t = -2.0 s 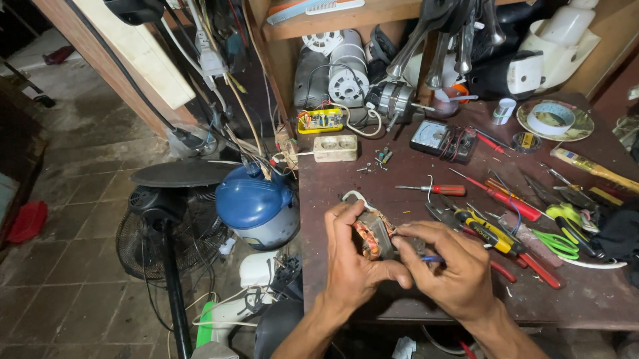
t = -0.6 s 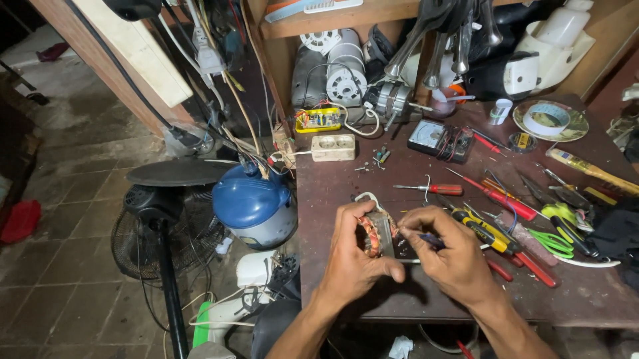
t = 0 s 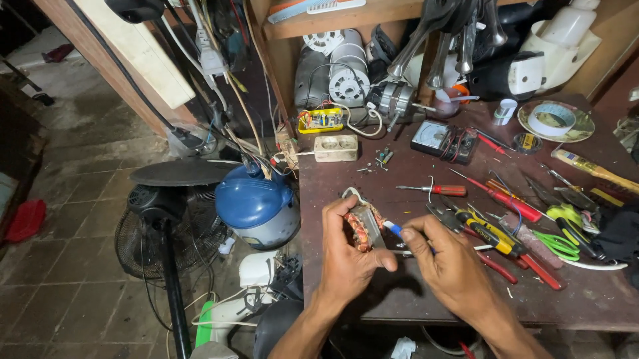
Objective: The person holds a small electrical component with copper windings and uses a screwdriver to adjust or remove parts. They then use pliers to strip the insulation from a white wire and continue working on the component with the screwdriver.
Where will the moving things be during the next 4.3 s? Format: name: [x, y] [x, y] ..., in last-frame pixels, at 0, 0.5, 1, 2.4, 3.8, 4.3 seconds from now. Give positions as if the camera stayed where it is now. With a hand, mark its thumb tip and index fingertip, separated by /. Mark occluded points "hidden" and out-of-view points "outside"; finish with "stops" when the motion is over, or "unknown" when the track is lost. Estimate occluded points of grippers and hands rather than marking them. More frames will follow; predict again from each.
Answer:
motor stator with copper windings and white lead: [365, 228] [361, 226] [376, 237] [384, 242] [369, 232] [371, 231]
slim blue-handled tool: [396, 231] [415, 238] [433, 243] [418, 269] [397, 240] [397, 236]
left hand: [398, 263]/[353, 197] [375, 268]/[353, 199] [383, 248]/[380, 211] [386, 277]/[389, 215] [397, 279]/[359, 200] [396, 277]/[360, 201]
right hand: [407, 234]/[407, 239] [412, 240]/[404, 232] [401, 245]/[396, 242] [418, 245]/[408, 227] [412, 253]/[393, 225] [409, 250]/[392, 222]

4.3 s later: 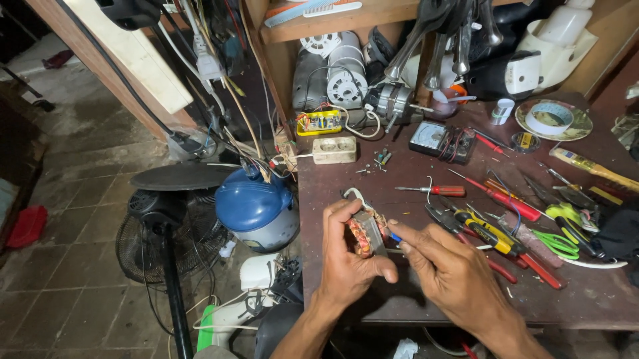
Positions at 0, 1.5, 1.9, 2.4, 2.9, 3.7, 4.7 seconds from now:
motor stator with copper windings and white lead: [368, 232] [371, 240] [378, 245] stops
slim blue-handled tool: [395, 237] [416, 252] [416, 248] [411, 250] [428, 235] [439, 238] [435, 240]
left hand: [394, 278]/[358, 202] [382, 248]/[381, 221] [379, 240]/[389, 224] [371, 235]/[384, 220] [364, 239]/[380, 218] [361, 249]/[380, 219] [357, 263]/[384, 220]
right hand: [407, 250]/[390, 223] [395, 253]/[394, 249] [406, 247]/[406, 239] [397, 252]/[404, 232] [407, 237]/[403, 226] [401, 244]/[398, 231] [416, 232]/[409, 216]

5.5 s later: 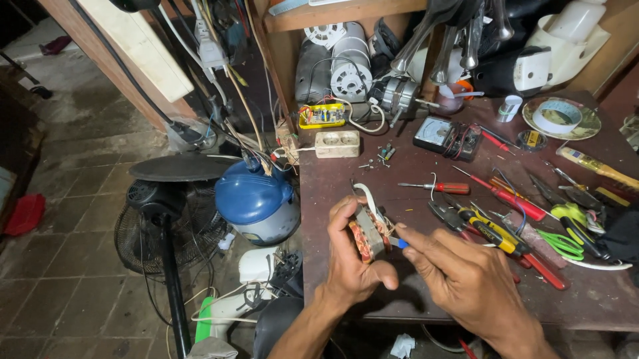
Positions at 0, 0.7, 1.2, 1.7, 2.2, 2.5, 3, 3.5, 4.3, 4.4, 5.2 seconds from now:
motor stator with copper windings and white lead: [369, 233] [369, 240] [365, 238] [365, 235] [368, 236] [367, 236] [368, 234] [370, 233] [375, 236] [376, 235] [387, 237]
slim blue-handled tool: [402, 243] [399, 247] [395, 245] [404, 240] [395, 243] [393, 244] [401, 244] [398, 242] [406, 235] [407, 236] [439, 242]
left hand: [394, 287]/[353, 202] [398, 292]/[353, 206] [396, 290]/[350, 204] [386, 282]/[349, 202] [391, 283]/[353, 201] [389, 282]/[351, 201] [384, 279]/[354, 199] [395, 281]/[354, 201] [365, 249]/[371, 200] [366, 254]/[371, 202] [387, 269]/[378, 207]
right hand: [410, 253]/[399, 226] [408, 256]/[395, 229] [404, 253]/[395, 228] [412, 250]/[401, 226] [407, 253]/[391, 228] [404, 253]/[388, 230] [409, 254]/[391, 229] [406, 254]/[392, 226] [414, 239]/[394, 226] [415, 239]/[396, 227] [415, 239]/[409, 237]

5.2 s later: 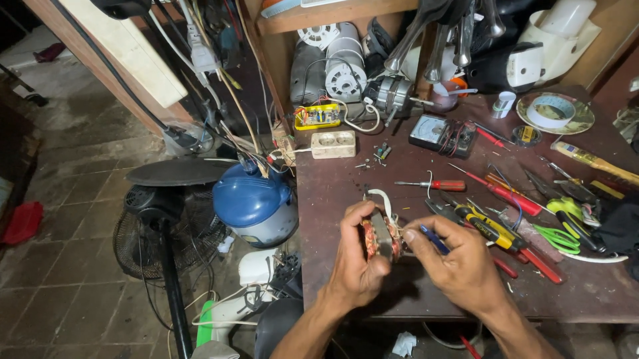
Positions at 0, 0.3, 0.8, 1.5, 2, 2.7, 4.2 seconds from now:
motor stator with copper windings and white lead: [380, 236] [362, 231] [349, 218] [334, 227] [329, 223] [339, 225] [338, 216]
slim blue-handled tool: [432, 239] [432, 207] [417, 244] stops
yellow and black pliers: [483, 223] [483, 223] [479, 211] [386, 288] [376, 279] [391, 265] [392, 255]
left hand: [381, 267]/[371, 206] [388, 243]/[370, 205] [366, 227]/[357, 199] [358, 252]/[345, 201] [348, 251]/[344, 197] [355, 249]/[360, 201] [360, 241]/[351, 189]
right hand: [409, 237]/[403, 236] [438, 219]/[434, 210] [461, 230]/[484, 217] [409, 287]/[394, 282] [388, 279]/[376, 274] [398, 272]/[392, 273] [393, 267]/[383, 234]

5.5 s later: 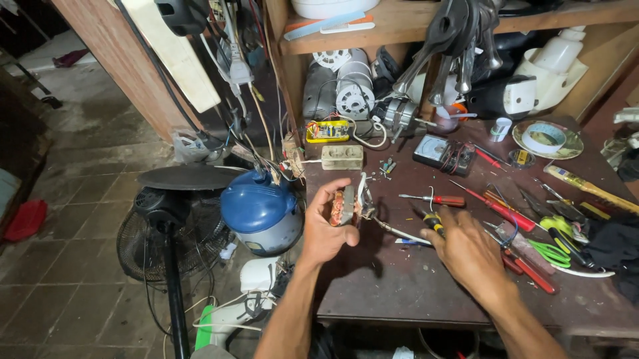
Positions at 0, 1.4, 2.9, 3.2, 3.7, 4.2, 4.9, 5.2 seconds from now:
motor stator with copper windings and white lead: [346, 205] [364, 221] [354, 220] [354, 220] [357, 221] [353, 219] [364, 223] [367, 221]
slim blue-handled tool: [410, 241] hidden [396, 221] [386, 230] [384, 231] [456, 197] [444, 212] [444, 212]
yellow and black pliers: [431, 220] [406, 211] stops
left hand: [359, 244]/[345, 183] [393, 243]/[369, 196] [380, 242]/[360, 196] [381, 245]/[362, 198] [382, 243]/[366, 200] [376, 235]/[363, 199] [343, 243]/[365, 192] [359, 243]/[368, 196]
right hand: [425, 234]/[441, 211] [391, 232]/[385, 233] [399, 233]/[390, 219] [401, 238]/[384, 224] [397, 237]/[381, 224] [464, 205]/[469, 188] [380, 233]/[376, 226] [395, 224]/[392, 220]

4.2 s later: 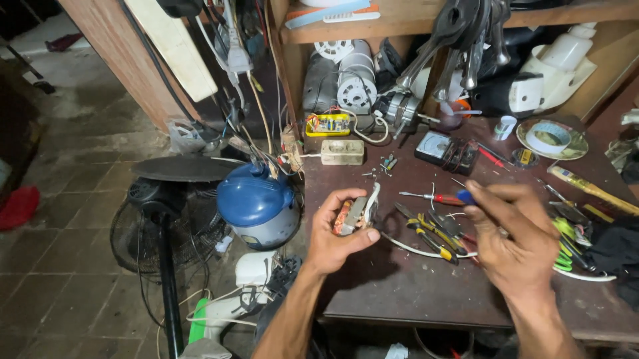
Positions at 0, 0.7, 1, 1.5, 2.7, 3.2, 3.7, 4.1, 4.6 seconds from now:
motor stator with copper windings and white lead: [353, 215] [365, 220] [367, 218] [355, 212] [363, 224] [369, 223] [373, 219] [380, 225] [377, 223]
slim blue-handled tool: [465, 196] [450, 211] stops
left hand: [377, 232]/[364, 195] [343, 240]/[366, 188] [359, 241]/[369, 192] [311, 206]/[353, 185] [328, 200]/[376, 196] [344, 198]/[381, 205] [352, 201]/[381, 198] [375, 218]/[374, 196] [388, 233]/[373, 195]
right hand: [470, 204]/[476, 186] [381, 230]/[377, 224] [397, 222]/[394, 218] [411, 283]/[396, 279] [380, 241]/[377, 242] [387, 230]/[378, 229] [389, 235]/[393, 223] [402, 233]/[406, 225] [400, 230]/[410, 245]

